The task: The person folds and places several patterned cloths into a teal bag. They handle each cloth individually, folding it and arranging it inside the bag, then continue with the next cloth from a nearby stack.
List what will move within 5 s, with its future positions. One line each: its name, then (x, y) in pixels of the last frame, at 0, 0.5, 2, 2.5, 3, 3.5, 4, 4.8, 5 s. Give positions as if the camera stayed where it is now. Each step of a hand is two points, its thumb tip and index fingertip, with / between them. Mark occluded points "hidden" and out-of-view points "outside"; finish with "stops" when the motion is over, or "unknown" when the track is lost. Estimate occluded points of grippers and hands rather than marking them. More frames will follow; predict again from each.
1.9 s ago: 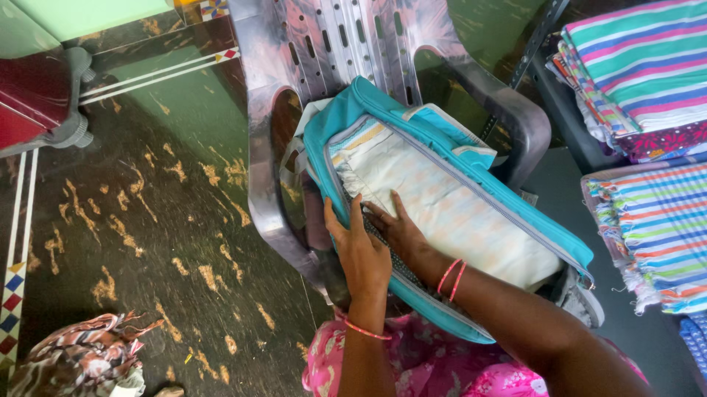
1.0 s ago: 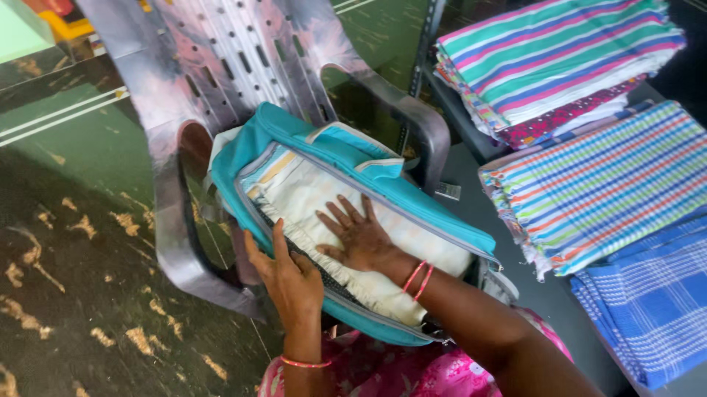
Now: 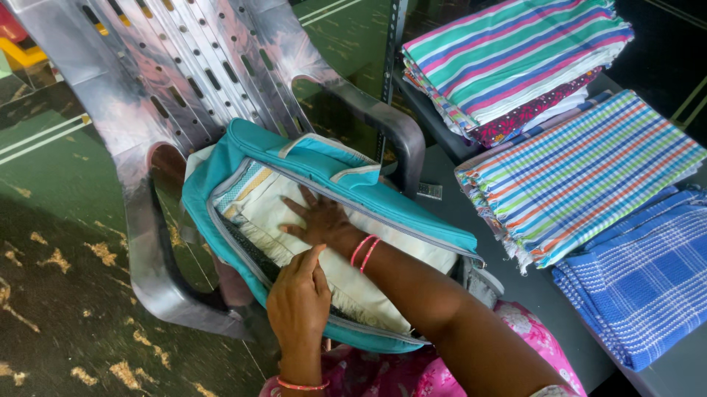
left hand: (315, 263)/(318, 244) (320, 262)/(323, 244) (376, 268)/(367, 250) (383, 262)/(375, 248) (421, 348)/(431, 334) (354, 386)/(356, 376) (470, 392)/(465, 379) (471, 377)/(467, 377) (490, 375)/(486, 374)
right hand: (280, 229)/(281, 196) (312, 240)/(313, 203) (414, 334)/(376, 269) (408, 324)/(375, 263) (401, 328)/(368, 272) (389, 331)/(357, 274) (392, 319)/(369, 276) (520, 234)/(500, 217) (521, 224)/(502, 210)

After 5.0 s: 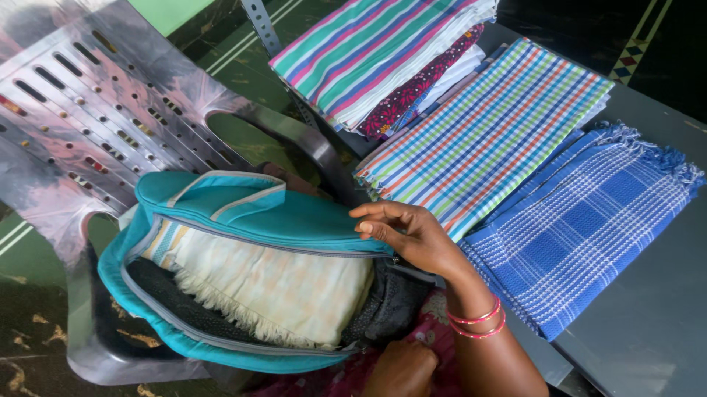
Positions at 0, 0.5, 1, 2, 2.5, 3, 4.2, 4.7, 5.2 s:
blue plaid cloth: (585, 226) (585, 226) (585, 226) (627, 196) (516, 249) (342, 277) (297, 265) stops
left hand: (426, 373)/(422, 372) (455, 361)/(436, 353) (335, 304)/(329, 301) (269, 313)/(267, 297) (295, 323)/(361, 335) (234, 292)/(254, 275) (259, 282)/(185, 280) (360, 327)/(349, 309) (353, 317)/(345, 302)
right hand: (364, 227)/(354, 215) (366, 223)/(361, 210) (416, 248)/(420, 222) (553, 280)/(590, 270) outside (345, 393)/(314, 383) (366, 295)/(339, 306) (357, 301)/(342, 296) (348, 293)/(348, 288)

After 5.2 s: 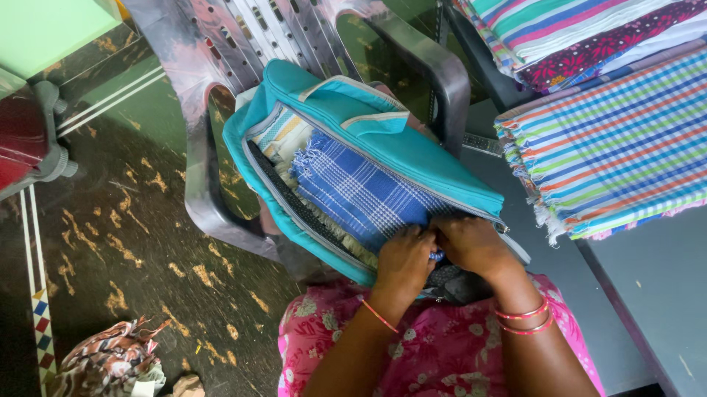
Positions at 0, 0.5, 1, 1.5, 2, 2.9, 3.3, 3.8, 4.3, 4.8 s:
left hand: (433, 264)/(431, 247) (421, 267)/(421, 247) (403, 266)/(395, 248) (407, 266)/(397, 240) (407, 271)/(394, 234) (393, 238)/(377, 207) (408, 249)/(381, 203) (402, 249)/(377, 207) (409, 257)/(378, 207) (406, 253)/(375, 205)
right hand: (436, 239)/(437, 234) (424, 249)/(417, 237) (418, 272)/(412, 240) (414, 284)/(406, 237) (411, 272)/(407, 227) (393, 233)/(396, 193) (358, 212)/(354, 180) (312, 179)/(320, 151) (314, 167)/(315, 136) (362, 34)/(349, 54)

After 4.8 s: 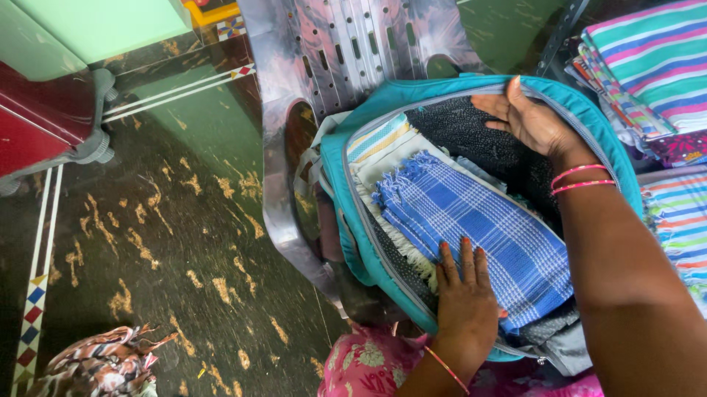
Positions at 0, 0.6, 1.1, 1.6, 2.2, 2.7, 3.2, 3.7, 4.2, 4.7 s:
teal bag: (475, 215) (460, 227) stops
left hand: (506, 310)/(477, 251) (507, 316)/(478, 253) (508, 322)/(477, 260) (510, 320)/(481, 255) (505, 306)/(480, 245) (511, 227)/(475, 198) (504, 226)/(467, 202) (505, 224)/(474, 200) (520, 272)/(493, 240) (521, 272)/(491, 239)
right hand: (513, 80)/(475, 95) (418, 212)/(417, 182) (395, 231)/(390, 199) (450, 216)/(450, 186) (488, 251)/(489, 216) (492, 292)/(501, 249) (503, 314)/(503, 254) (500, 316)/(501, 257) (510, 313)/(507, 258) (548, 326)/(528, 292)

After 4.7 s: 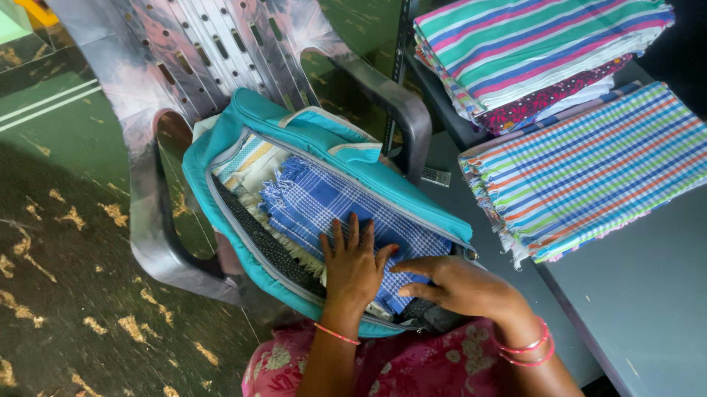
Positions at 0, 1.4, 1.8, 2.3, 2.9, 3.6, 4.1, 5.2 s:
green, pink and blue striped cloth: (539, 46) (544, 21) (556, 12) (552, 55) (536, 207) (489, 268) (399, 227) (331, 217)
left hand: (393, 247)/(369, 222) (396, 249)/(369, 222) (396, 249)/(368, 222) (391, 247)/(366, 222) (464, 328)/(438, 254) (468, 359)/(450, 310) (307, 209)/(302, 195) (246, 173)/(242, 173)
right hand: (405, 293)/(393, 266) (511, 67)/(513, 66) (538, 48)/(538, 59) (559, 125)/(563, 122) (649, 301)/(623, 285) outside/(589, 336) (488, 253)/(466, 232) (324, 147)/(335, 141)

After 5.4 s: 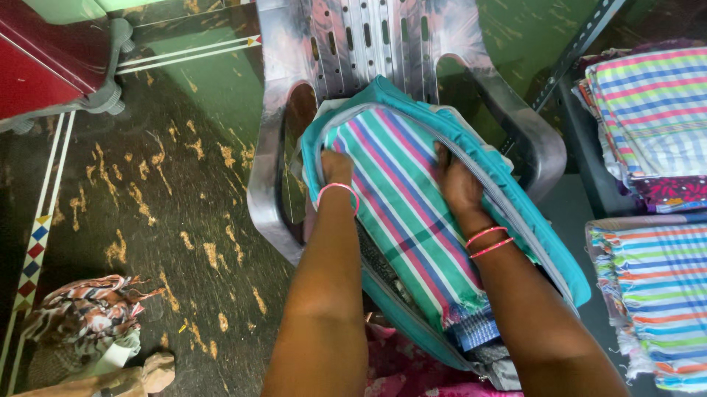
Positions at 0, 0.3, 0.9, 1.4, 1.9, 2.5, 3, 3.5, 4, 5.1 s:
green, pink and blue striped cloth: (400, 212) (399, 203) (395, 208) (407, 209) (407, 208) (401, 207) (401, 208) (396, 212) (397, 195) (397, 195)
left hand: (343, 158)/(338, 155) (336, 140)/(331, 137) (336, 152)/(333, 153) (354, 150)/(350, 141) (383, 142)/(358, 124) (361, 145)/(334, 126) (377, 133)/(371, 123) (397, 148)/(386, 136) (401, 219)/(386, 195) (434, 261)/(432, 231)
right hand: (438, 150)/(449, 145) (433, 138)/(443, 131) (422, 139)/(426, 135) (381, 210)/(391, 178) (387, 214)/(409, 177) (390, 213)/(412, 176) (390, 212)/(410, 178) (389, 213)/(408, 179) (412, 221)/(437, 190) (554, 342)/(536, 313)

